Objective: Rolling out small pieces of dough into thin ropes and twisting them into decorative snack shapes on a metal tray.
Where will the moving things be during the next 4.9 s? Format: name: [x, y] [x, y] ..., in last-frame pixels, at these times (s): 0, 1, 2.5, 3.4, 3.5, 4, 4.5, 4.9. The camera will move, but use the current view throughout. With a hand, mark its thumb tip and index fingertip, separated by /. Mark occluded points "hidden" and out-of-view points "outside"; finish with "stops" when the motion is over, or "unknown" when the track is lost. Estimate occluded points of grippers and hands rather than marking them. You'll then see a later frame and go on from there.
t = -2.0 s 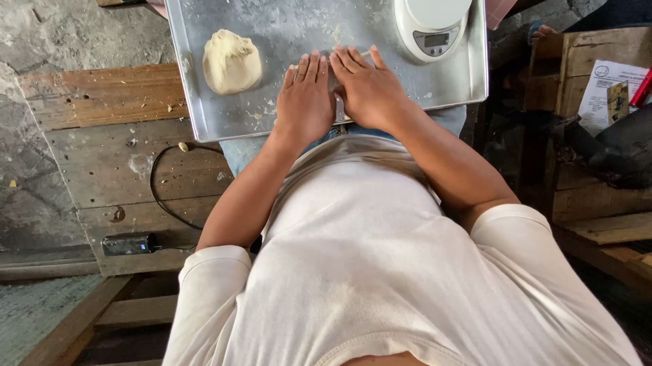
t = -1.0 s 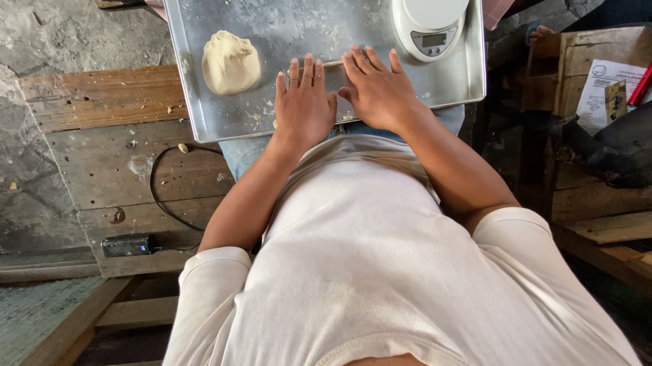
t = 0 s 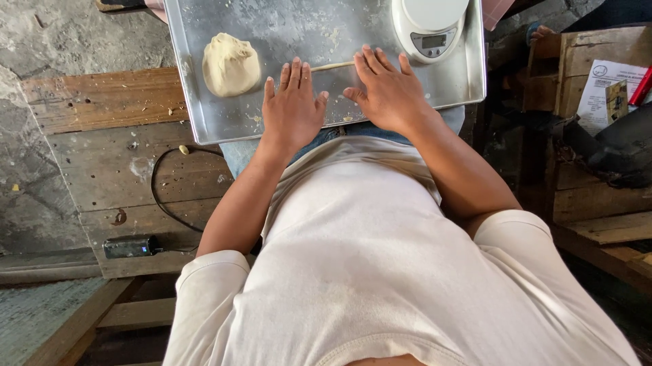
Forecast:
thin dough rope: [332, 66] [339, 75] [346, 88] [346, 84] [345, 84] [341, 85] [341, 91] [342, 92]
left hand: [324, 93]/[305, 64] [316, 96]/[316, 99] [332, 74]/[333, 75] [316, 87]/[332, 90] [317, 87]/[332, 90] [318, 84]/[326, 76] [327, 90]/[322, 93] [324, 93]/[328, 92]
right hand: [345, 89]/[358, 53] [360, 84]/[362, 82] [365, 96]/[359, 93] [366, 80]/[356, 87] [356, 83]/[356, 82] [357, 80]/[364, 91] [355, 78]/[379, 102] [356, 78]/[374, 91]

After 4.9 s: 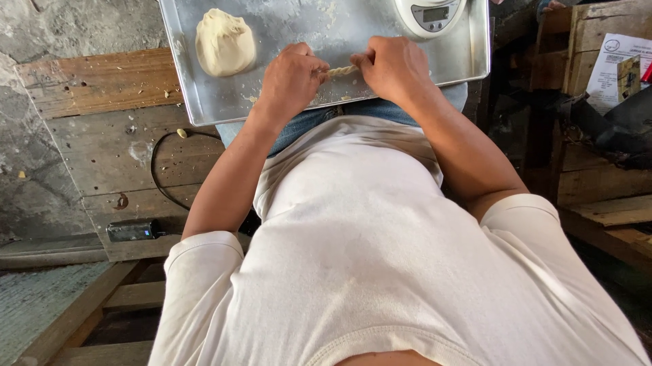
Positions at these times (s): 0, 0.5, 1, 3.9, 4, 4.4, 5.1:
right hand: [355, 56]/[374, 70] [364, 73]/[358, 72] [357, 63]/[354, 64] unknown

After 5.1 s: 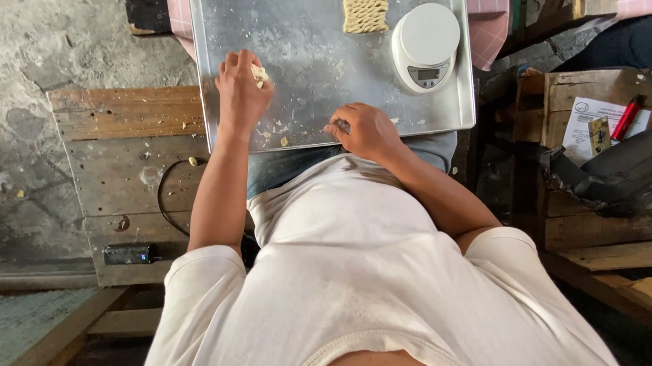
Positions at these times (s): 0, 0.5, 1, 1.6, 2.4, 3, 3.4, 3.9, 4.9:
large lump of dough: [258, 75] [251, 65] [268, 88] [254, 57] [272, 68] [265, 86] [274, 98] [272, 92] [242, 69]
left hand: [259, 80]/[255, 67] [243, 55]/[241, 55] [285, 95]/[271, 75] [278, 59]/[244, 47] [281, 56]/[268, 68] [273, 67]/[253, 76] [277, 78]/[261, 72] [288, 62]/[255, 62] [251, 57]/[242, 58]

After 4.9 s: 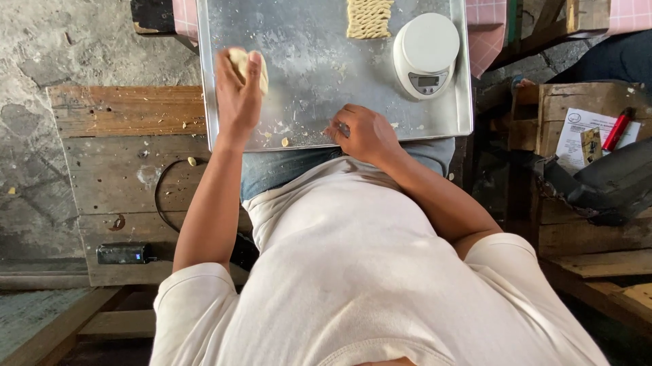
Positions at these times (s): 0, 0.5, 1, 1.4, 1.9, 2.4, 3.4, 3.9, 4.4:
large lump of dough: [248, 71] [272, 105] [277, 108] [264, 91] [277, 103] [277, 97] [257, 96] stops
left hand: [257, 59]/[248, 60] [280, 100]/[276, 80] [285, 113]/[277, 99] [270, 81]/[258, 87] [274, 72]/[267, 94] [265, 55]/[275, 53] [326, 100]/[325, 69] [332, 92]/[331, 81] [335, 98]/[336, 84]
right hand: [328, 130]/[336, 131] [327, 130]/[336, 131] [327, 132]/[335, 131] [327, 130]/[336, 130] [325, 131]/[334, 131] [291, 97]/[278, 90] [338, 95]/[338, 91] [332, 102]/[335, 80] [337, 91]/[337, 87]

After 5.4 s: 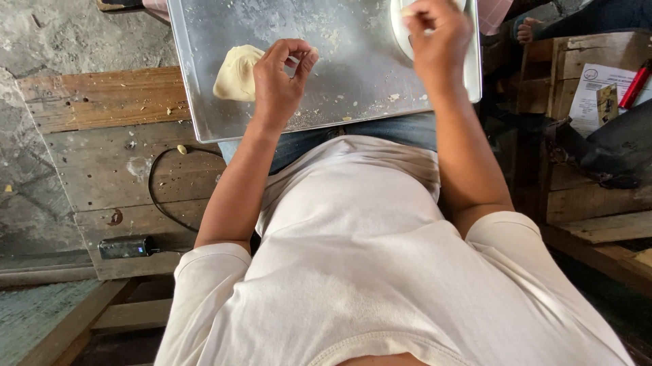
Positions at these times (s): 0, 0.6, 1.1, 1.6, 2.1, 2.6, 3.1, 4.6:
large lump of dough: [237, 74] [237, 74] [237, 74] [237, 74] [237, 74] [257, 68] stops
small piece of dough: [416, 18] [432, 7] [432, 7] [432, 7] [432, 7] [432, 7] [428, 6] [360, 60]
left hand: [314, 54]/[309, 52] [318, 66]/[320, 54] [328, 74]/[328, 64] [330, 72]/[332, 62] [330, 72]/[332, 62] [258, 65]/[258, 67] [240, 72]/[246, 48] [272, 77]/[270, 75]
right hand: [405, 16]/[406, 15] [357, 48]/[358, 35] [328, 71]/[331, 70] [329, 66]/[333, 67] [329, 68]/[331, 66] [331, 65]/[331, 62] [407, 13]/outside [358, 67]/[353, 54]

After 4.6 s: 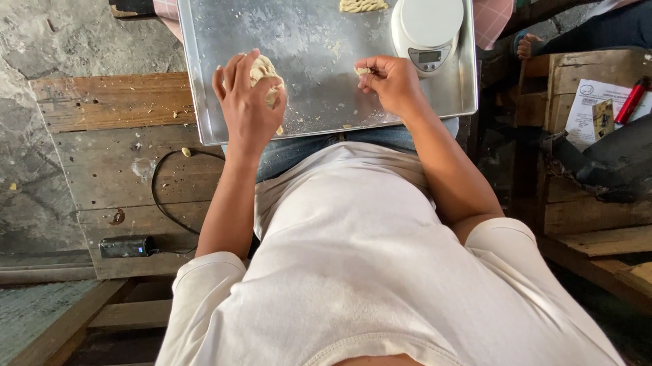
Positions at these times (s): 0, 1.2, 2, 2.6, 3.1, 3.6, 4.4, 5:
large lump of dough: [262, 78] [246, 77] [249, 82] stops
small piece of dough: [363, 71] [366, 69] [338, 77] stops
left hand: [278, 85]/[276, 83] [285, 85]/[283, 83] [339, 78]/[339, 69] [341, 79]/[339, 71] [344, 83]/[342, 72] [341, 86]/[343, 67] [340, 81]/[340, 71] [337, 79]/[339, 67]
right hand: [360, 77]/[356, 66] [360, 73]/[357, 66] [343, 73]/[326, 73] [340, 71]/[326, 83] [337, 71]/[333, 92] [336, 74]/[334, 91] [338, 72]/[329, 85] [338, 73]/[328, 82]

